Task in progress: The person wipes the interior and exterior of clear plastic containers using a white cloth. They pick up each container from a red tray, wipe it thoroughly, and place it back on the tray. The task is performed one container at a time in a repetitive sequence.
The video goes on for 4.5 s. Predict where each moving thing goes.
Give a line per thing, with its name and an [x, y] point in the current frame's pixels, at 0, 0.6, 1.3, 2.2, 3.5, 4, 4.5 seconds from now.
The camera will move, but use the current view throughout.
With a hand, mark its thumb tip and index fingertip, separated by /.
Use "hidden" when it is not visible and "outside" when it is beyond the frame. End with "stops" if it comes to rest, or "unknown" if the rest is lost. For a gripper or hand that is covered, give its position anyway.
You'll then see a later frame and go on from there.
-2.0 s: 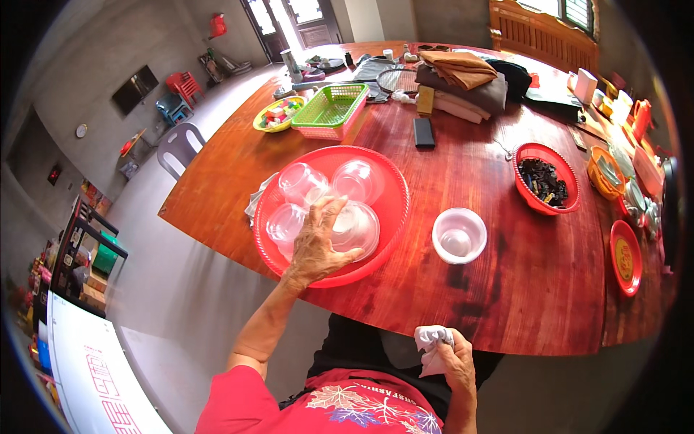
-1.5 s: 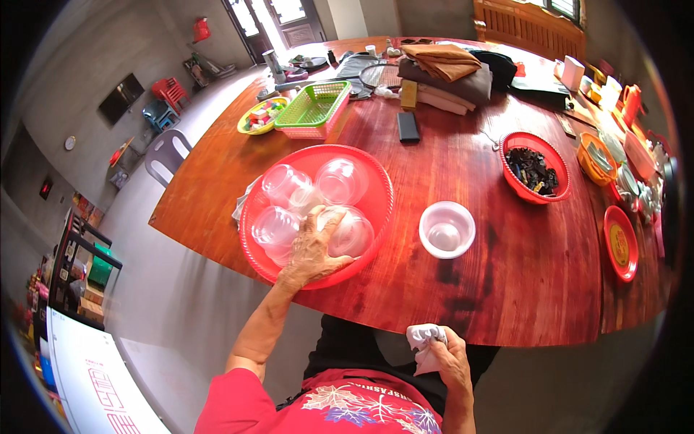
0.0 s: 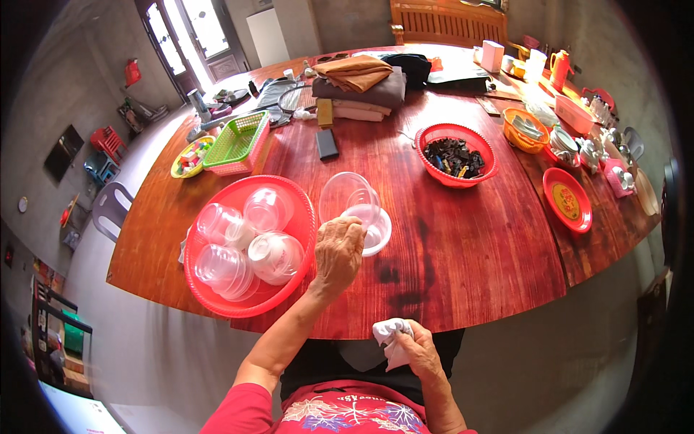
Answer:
white cloth: [391, 337] [373, 295] [371, 309] [363, 301] [380, 305] [372, 317] [362, 319]
clear plastic container: [349, 202] [378, 307] [375, 314] [363, 315] [357, 308] [367, 310] [366, 315]
left hand: [363, 235]/[360, 232] [373, 317]/[379, 307] [386, 336]/[385, 302] [364, 326]/[367, 306] [350, 310]/[349, 298] [373, 339]/[373, 323] [374, 343]/[376, 314]
right hand: [398, 329]/[392, 325] [371, 316]/[378, 298] [370, 332]/[376, 312] [368, 307]/[370, 291] [373, 332]/[377, 323] [378, 294]/[380, 287] [360, 313]/[361, 302]

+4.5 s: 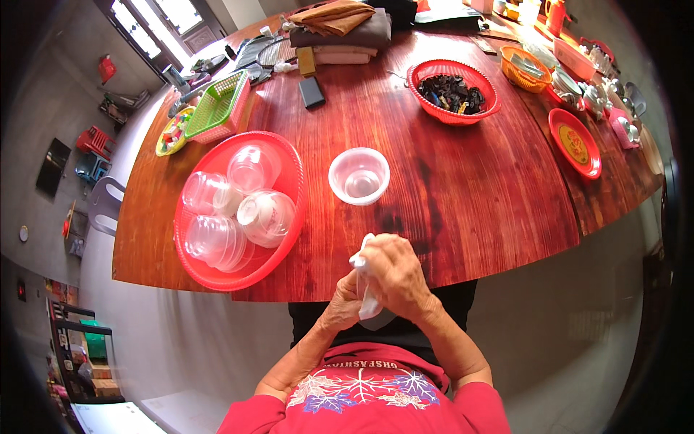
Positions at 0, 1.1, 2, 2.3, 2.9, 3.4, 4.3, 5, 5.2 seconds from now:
white cloth: [367, 277] [373, 259] [358, 256] [374, 258] [366, 263] [351, 273] [406, 260] [376, 281] [393, 261]
clear plastic container: [371, 271] [371, 268] [367, 266] [365, 266] [358, 263] [364, 269] [364, 264] [359, 268] [360, 261]
left hand: [382, 302]/[382, 269] [372, 288]/[380, 256] [372, 290]/[375, 262] [366, 294]/[368, 278] [361, 275]/[360, 258] [372, 295]/[373, 275] [337, 286]/[351, 268] [377, 292]/[362, 251] [367, 282]/[344, 246]
right hand: [363, 270]/[363, 258] [375, 258]/[376, 245] [365, 274]/[363, 257] [375, 251]/[375, 238] [372, 273]/[372, 262] [360, 289]/[355, 272] [386, 237]/[386, 233] [358, 250]/[357, 235] [380, 230]/[379, 220]

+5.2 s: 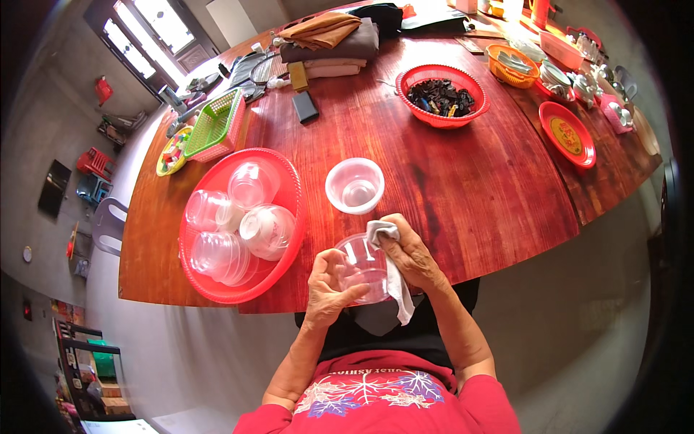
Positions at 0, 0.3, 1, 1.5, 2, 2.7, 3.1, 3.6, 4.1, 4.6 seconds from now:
white cloth: [393, 266] [388, 248] [383, 203] [381, 253] [366, 240] [383, 247] [401, 252] [370, 283] [352, 289] [354, 291]
clear plastic container: [361, 268] [355, 252] [384, 286] [367, 273] [367, 279] [351, 253] [360, 254] [379, 270] [360, 276] [358, 267]
left hand: [368, 288]/[344, 254] [343, 269]/[337, 248] [376, 296]/[368, 266] [356, 284]/[348, 260] [372, 301]/[352, 261] [333, 270]/[338, 256] [337, 270]/[352, 248] [332, 265]/[361, 250] [325, 270]/[358, 253] [317, 266]/[369, 259]
right hand: [378, 237]/[377, 227] [379, 270]/[394, 242] [392, 186]/[385, 179] [388, 278]/[385, 263] [368, 262]/[359, 250] [367, 286]/[375, 251] [411, 260]/[414, 238] [363, 299]/[361, 280] [364, 321]/[349, 293] [354, 315]/[343, 282]

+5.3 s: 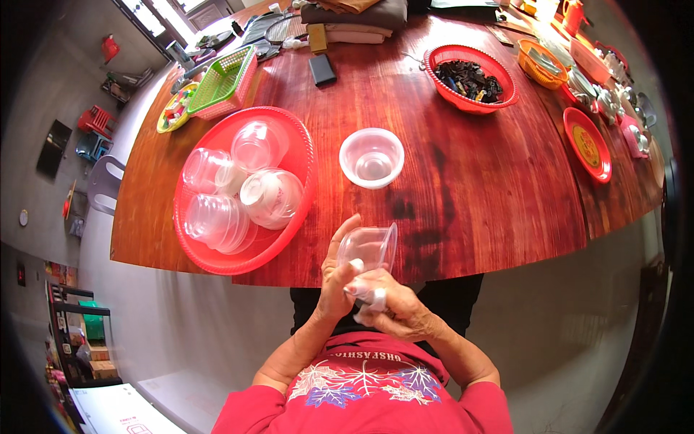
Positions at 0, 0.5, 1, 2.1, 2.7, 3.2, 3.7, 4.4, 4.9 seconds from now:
white cloth: [368, 298] [378, 267] [349, 263] [371, 244] [376, 229] [375, 244] [390, 233] [370, 221] [386, 238]
left hand: [350, 262]/[353, 217] [336, 237]/[376, 233] [335, 232]/[380, 237] [342, 229]/[371, 218] [338, 226]/[374, 219] [344, 226]/[374, 219] [345, 237]/[366, 216] [337, 229]/[366, 218] [303, 236]/[355, 202]
right hand: [365, 315]/[349, 291] [380, 268]/[376, 239] [358, 287]/[346, 272] [370, 235]/[366, 228] [374, 243]/[367, 226] [382, 257]/[374, 241] [383, 239]/[386, 225] [372, 222]/[378, 200] [375, 235]/[383, 227]

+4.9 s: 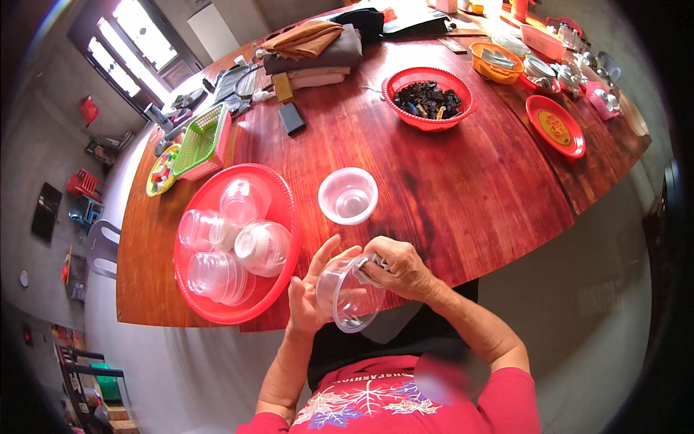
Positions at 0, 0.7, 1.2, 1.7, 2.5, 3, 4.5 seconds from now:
white cloth: [372, 267] [365, 285] [346, 263] [349, 264] [408, 304] [407, 298] [409, 269]
clear plastic container: [349, 292] [352, 267] [354, 270] [365, 272] [274, 256] [261, 247] [263, 248]
left hand: [294, 278]/[337, 240] [368, 289]/[329, 233] [338, 280]/[334, 242] [344, 286]/[344, 244] [331, 290]/[255, 228] [284, 258]/[273, 224] [360, 222]/[358, 216]
right hand: [362, 266]/[368, 258] [363, 281]/[368, 295] [355, 273]/[352, 255] [343, 278]/[345, 261] [410, 310]/[406, 298] [407, 300]/[405, 290] [408, 265]/[407, 259]

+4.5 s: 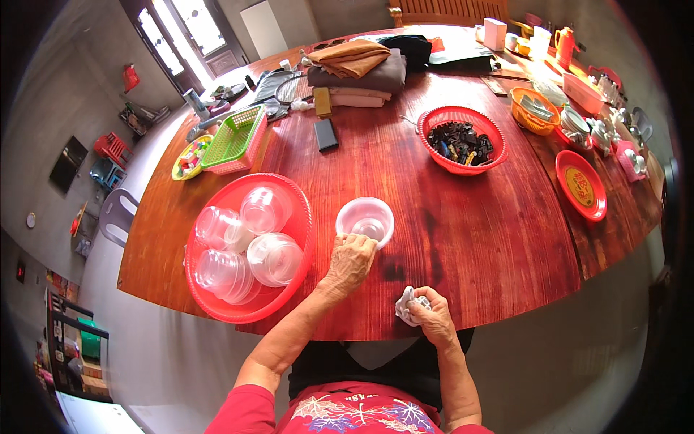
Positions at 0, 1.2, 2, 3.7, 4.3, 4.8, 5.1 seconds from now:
white cloth: [410, 306] [367, 313] [363, 309] [378, 281] [371, 308] [355, 323] [375, 289]
clear plastic container: [364, 222] [373, 299] [371, 308] [374, 313] [375, 315] [369, 308] [377, 316]
left hand: [372, 252]/[371, 245] [367, 312]/[369, 304] [374, 337]/[380, 306] [376, 338]/[381, 306] [377, 340]/[379, 316] [380, 336]/[376, 308] [381, 344]/[377, 335]
right hand: [410, 302]/[410, 296] [370, 319]/[370, 307] [369, 315]/[367, 303] [390, 286]/[385, 281] [376, 300]/[372, 289] [362, 319]/[360, 314] [376, 282]/[376, 281]

